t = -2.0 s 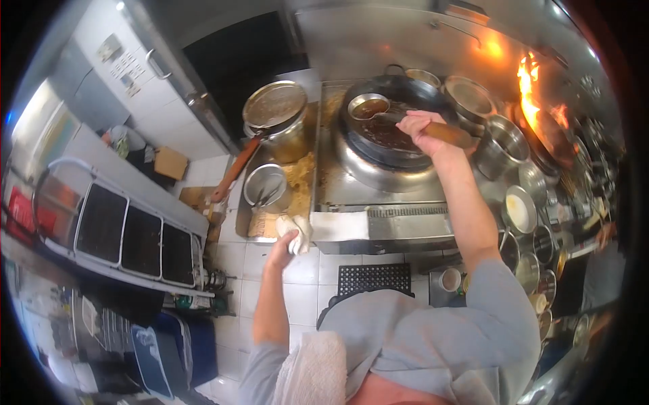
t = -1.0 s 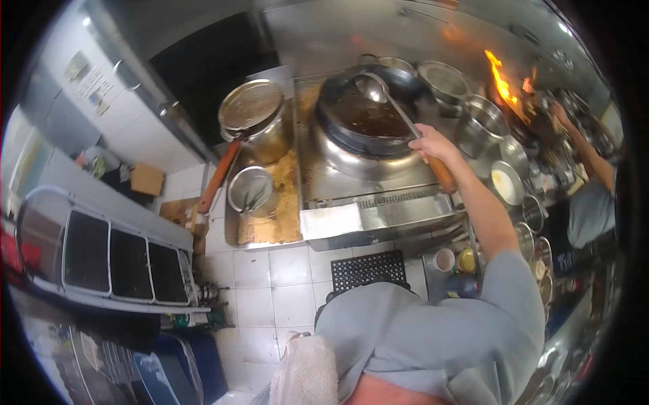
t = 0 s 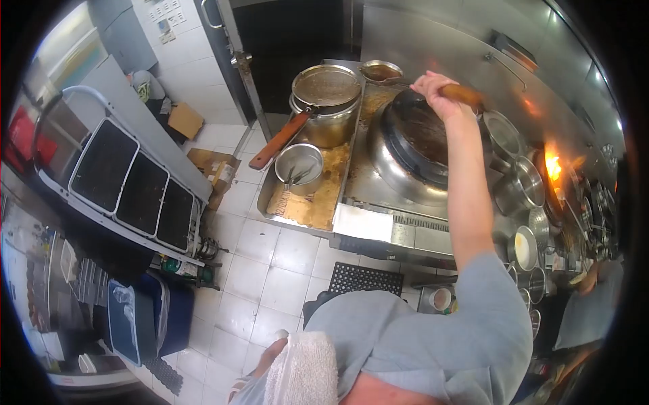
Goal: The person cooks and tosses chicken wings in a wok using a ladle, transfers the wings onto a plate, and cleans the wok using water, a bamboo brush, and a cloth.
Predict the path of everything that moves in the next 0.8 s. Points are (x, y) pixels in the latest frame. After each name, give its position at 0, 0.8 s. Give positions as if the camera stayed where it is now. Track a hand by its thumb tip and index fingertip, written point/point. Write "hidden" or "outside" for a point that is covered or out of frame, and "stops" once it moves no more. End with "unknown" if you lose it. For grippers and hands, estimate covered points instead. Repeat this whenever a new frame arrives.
steel ladle with wooden handle: (422, 85) (476, 167)
white folded cloth: (281, 336) (286, 317)
left hand: (293, 330)/(295, 328) (296, 313)/(298, 311)
right hand: (431, 73)/(433, 78) (469, 184)/(469, 173)

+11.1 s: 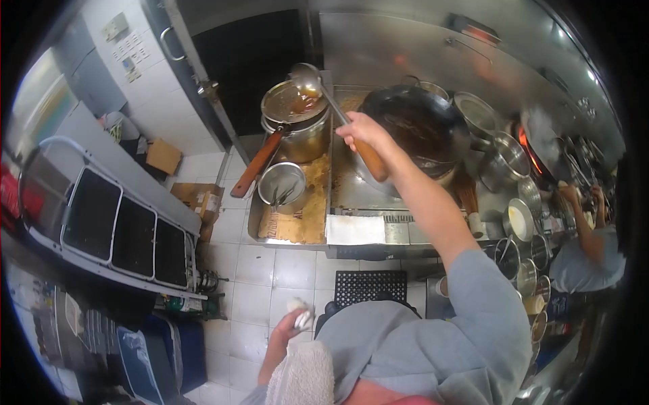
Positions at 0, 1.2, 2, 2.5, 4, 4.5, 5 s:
steel ladle with wooden handle: (340, 113) (480, 177) (470, 136) (436, 99) (411, 76) (378, 58) (392, 65)
white folded cloth: (300, 315) (407, 160) (365, 121) (334, 111) (331, 107) (328, 108) (339, 103)
large black wok: (413, 130) (438, 116) (398, 76) (360, 61) (351, 54) (340, 45) (342, 34)
left hand: (303, 309)/(310, 309) (410, 158)/(411, 159) (371, 116)/(374, 119) (339, 104)/(346, 107) (333, 98)/(344, 99) (330, 101)/(344, 100) (342, 98)/(355, 98)
right hand: (340, 131)/(339, 127) (479, 207)/(483, 191) (466, 163)/(472, 147) (433, 127)/(442, 112) (405, 97)/(414, 83) (374, 89)/(385, 69) (391, 93)/(395, 71)

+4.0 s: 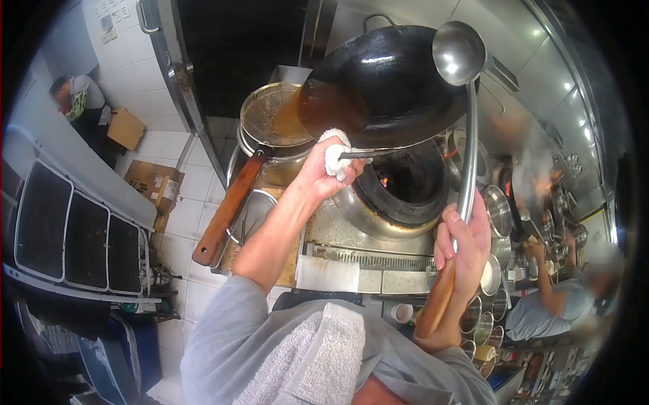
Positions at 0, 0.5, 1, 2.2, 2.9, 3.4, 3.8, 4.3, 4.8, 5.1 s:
steel ladle with wooden handle: (469, 177) (443, 149) (476, 183) (519, 196) (509, 199) (518, 193) (508, 258) (478, 373) (348, 303) (348, 279)
white folded cloth: (337, 155) (334, 159) (350, 156) (411, 220) (401, 291) (299, 387) (280, 358) (377, 345) (310, 343) (318, 326)
large black wok: (385, 89) (376, 73) (380, 56) (423, 176) (417, 169) stops
bamboo wok brush: (442, 245) (442, 245) (442, 245) (442, 245) (442, 245) (442, 245) (442, 245) (442, 245) (443, 245) (479, 195)
left hand: (343, 143)/(358, 148) (339, 149)/(358, 153) (356, 151)/(373, 155) (415, 210)/(419, 216) (414, 290)/(410, 292) (313, 382)/(303, 376) (288, 357)/(291, 353) (369, 350)/(397, 327) (312, 348)/(308, 338) (319, 331)/(317, 323)
right hand: (455, 213)/(465, 181) (429, 202)/(444, 160) (446, 213)/(455, 166) (508, 187)/(506, 188) (501, 211)/(501, 214) (519, 185)/(517, 187) (498, 250)/(495, 248) (404, 323)/(399, 305) (450, 279)/(454, 270) (506, 247)/(509, 223)

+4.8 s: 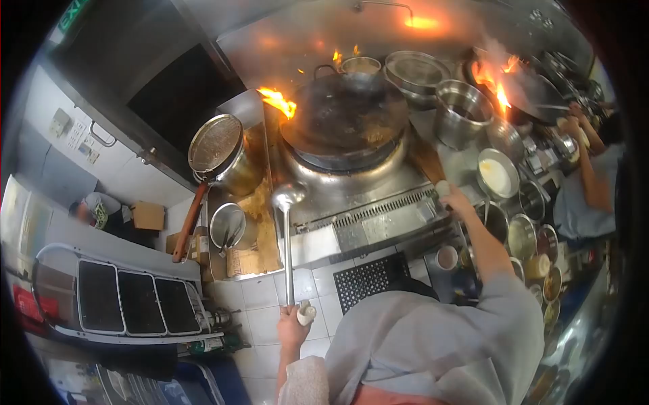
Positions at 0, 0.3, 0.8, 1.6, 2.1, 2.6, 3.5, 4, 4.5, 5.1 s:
steel ladle with wooden handle: (288, 258) (292, 255) (293, 220) (292, 239) stops
white folded cloth: (305, 314) (312, 296) (312, 218) (369, 153) (300, 159) (308, 167) (323, 182) (318, 184) stops
large black wok: (344, 113) (344, 113) (344, 113) (342, 114) (313, 113) (313, 107) (317, 106) (344, 115) (321, 100) (321, 103)
bamboo wok brush: (431, 169) (413, 94) (351, 128) (323, 109) (391, 141) (419, 147) (402, 140) (420, 148) (344, 129) (375, 110)
left hand: (310, 319)/(301, 310) (315, 301)/(308, 293) (313, 214)/(317, 204) (370, 140)/(375, 140) (308, 157)/(306, 152) (315, 166)/(304, 158) (336, 183)/(317, 174) (354, 174)/(339, 162) (324, 190)/(308, 184) (325, 186)/(308, 175)
right hand: (442, 198)/(446, 187) (452, 124)/(443, 98) (379, 126)/(364, 115) (343, 118)/(341, 112) (414, 166)/(414, 150) (430, 181)/(439, 162) (433, 146)/(413, 129) (442, 193)/(440, 168) (374, 166)/(366, 135) (410, 128)/(394, 108)

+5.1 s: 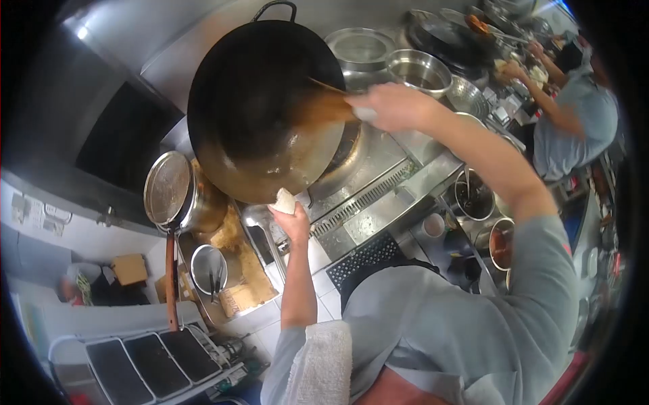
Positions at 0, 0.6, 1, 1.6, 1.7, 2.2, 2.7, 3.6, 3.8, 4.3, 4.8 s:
white folded cloth: (284, 202) (307, 177) (311, 165) (303, 168) (303, 169) (299, 167) (291, 213) (314, 174) (313, 167) hidden hidden
large black wok: (266, 111) (286, 126) (287, 117) (281, 120) (282, 118) (284, 116) (279, 119) (307, 127) (316, 126) hidden hidden
bamboo wok brush: (330, 108) (417, 154) (402, 152) (311, 87) (294, 44) (319, 110) (327, 143) (409, 163) stops
small steel bowl of chopped vegetables: outside outside outside outside outside outside outside outside outside outside (535, 401)
left hand: (294, 202)/(274, 196) (308, 167)/(315, 168) (311, 155)/(316, 151) (307, 160)/(311, 159) (304, 160)/(309, 158) (304, 159)/(307, 157) (304, 211)/(282, 205) (310, 159)/(319, 158) (308, 156)/(317, 154) (401, 151)/(402, 150) (412, 157)/(409, 153)
right hand: (375, 121)/(351, 102) (429, 183)/(434, 164) (419, 178)/(421, 161) (329, 92)/(320, 85) (313, 66)/(311, 55) (345, 113)/(335, 105) (369, 158)/(352, 143) (454, 263)/(454, 250) (462, 304)/(464, 293) outside outside

